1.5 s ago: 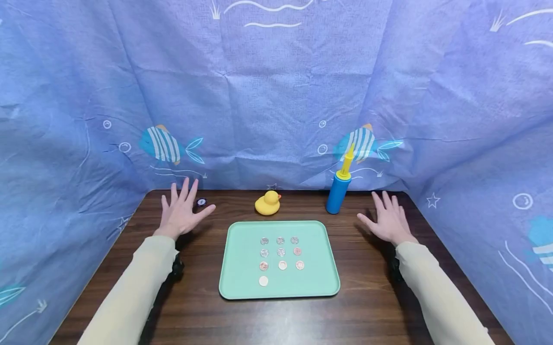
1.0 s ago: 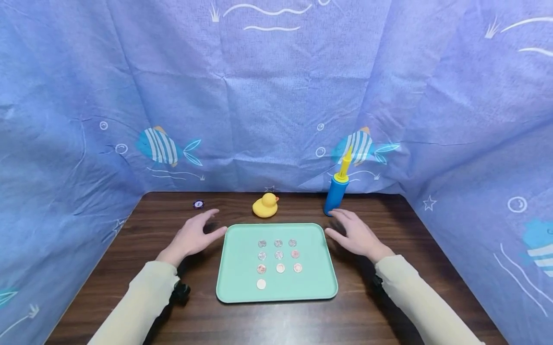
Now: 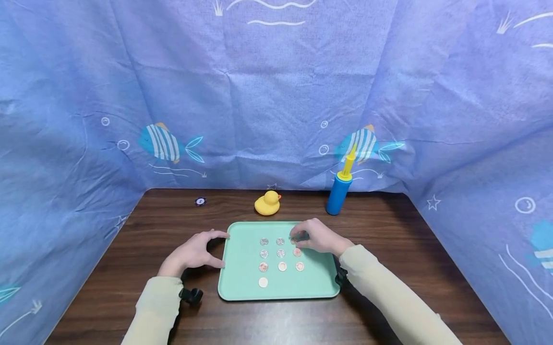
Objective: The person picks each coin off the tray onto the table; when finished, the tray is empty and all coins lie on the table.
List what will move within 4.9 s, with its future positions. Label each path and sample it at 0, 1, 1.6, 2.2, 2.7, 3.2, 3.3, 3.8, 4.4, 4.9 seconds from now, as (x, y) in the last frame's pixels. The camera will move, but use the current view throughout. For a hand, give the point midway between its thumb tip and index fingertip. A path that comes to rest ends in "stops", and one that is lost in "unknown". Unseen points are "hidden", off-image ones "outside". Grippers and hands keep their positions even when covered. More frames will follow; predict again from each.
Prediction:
silver coin: (294, 241) (295, 241) (295, 241) (300, 239) (307, 240) (323, 238) (327, 237) (339, 240) stops
right hand: (292, 244) (293, 244) (294, 245) (298, 243) (307, 242) (323, 239) (327, 239) (339, 242) (339, 241) (337, 238)

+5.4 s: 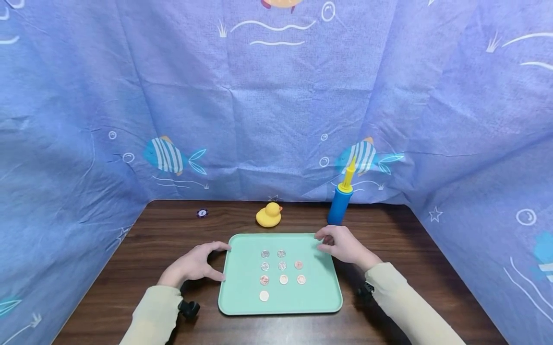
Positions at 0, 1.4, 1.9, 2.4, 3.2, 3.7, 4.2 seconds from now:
right hand: (317, 245) (277, 256) stops

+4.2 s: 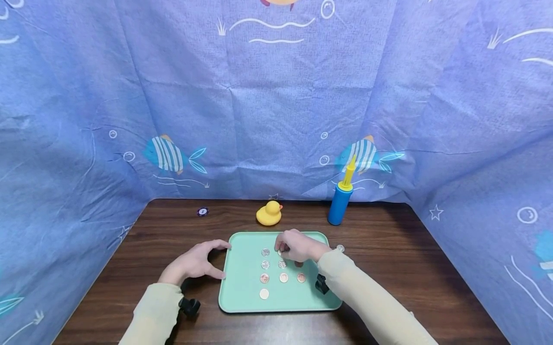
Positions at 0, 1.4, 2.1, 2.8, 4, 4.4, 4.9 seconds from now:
silver coin: (280, 253) (292, 250) (318, 246) (345, 245) (349, 248) (349, 248) hidden
right hand: (278, 255) (291, 253) (318, 248) (344, 245) (351, 249) (351, 247) (335, 243)

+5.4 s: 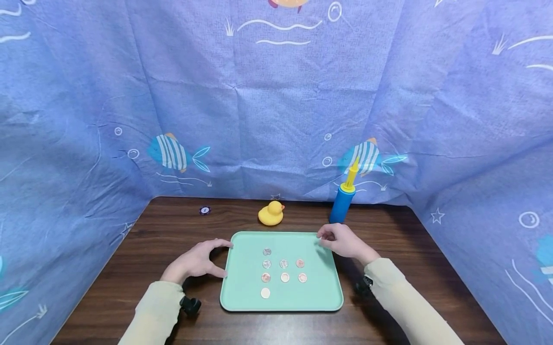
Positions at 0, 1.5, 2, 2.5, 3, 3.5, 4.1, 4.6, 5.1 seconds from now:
silver coin: (267, 252) (267, 252) (266, 252) (265, 253) (265, 253) (268, 252) (280, 252) (304, 251) (331, 246)
right hand: (319, 242) (265, 254) (262, 255) (262, 255) (264, 256) (266, 255) (278, 254) (303, 253) (330, 248)

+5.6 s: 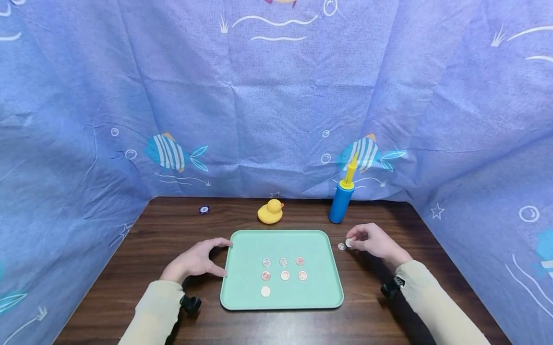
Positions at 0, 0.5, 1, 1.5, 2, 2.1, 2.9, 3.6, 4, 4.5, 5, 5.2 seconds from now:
silver coin: (349, 242) (360, 244) stops
right hand: (350, 244) (361, 246) (363, 248) (363, 246) (348, 243) (339, 244) (302, 259) (296, 262) (296, 263) (297, 263) (300, 262) (303, 259)

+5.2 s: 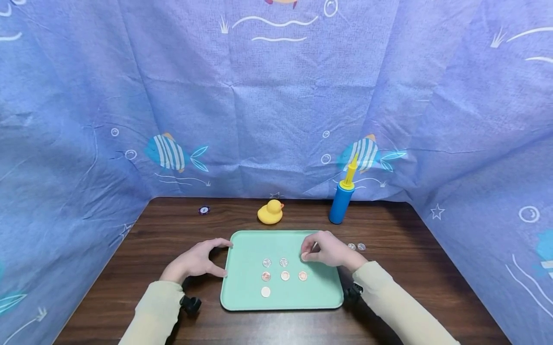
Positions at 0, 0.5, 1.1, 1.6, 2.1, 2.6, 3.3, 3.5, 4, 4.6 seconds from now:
copper coin: (304, 257) (321, 251) (341, 251) (346, 258) (345, 259) (345, 259) (344, 257) (344, 257) hidden hidden
right hand: (304, 259) (321, 253) (341, 254) (346, 259) (345, 260) (346, 262) (346, 259) (345, 258) (331, 251) (303, 253)

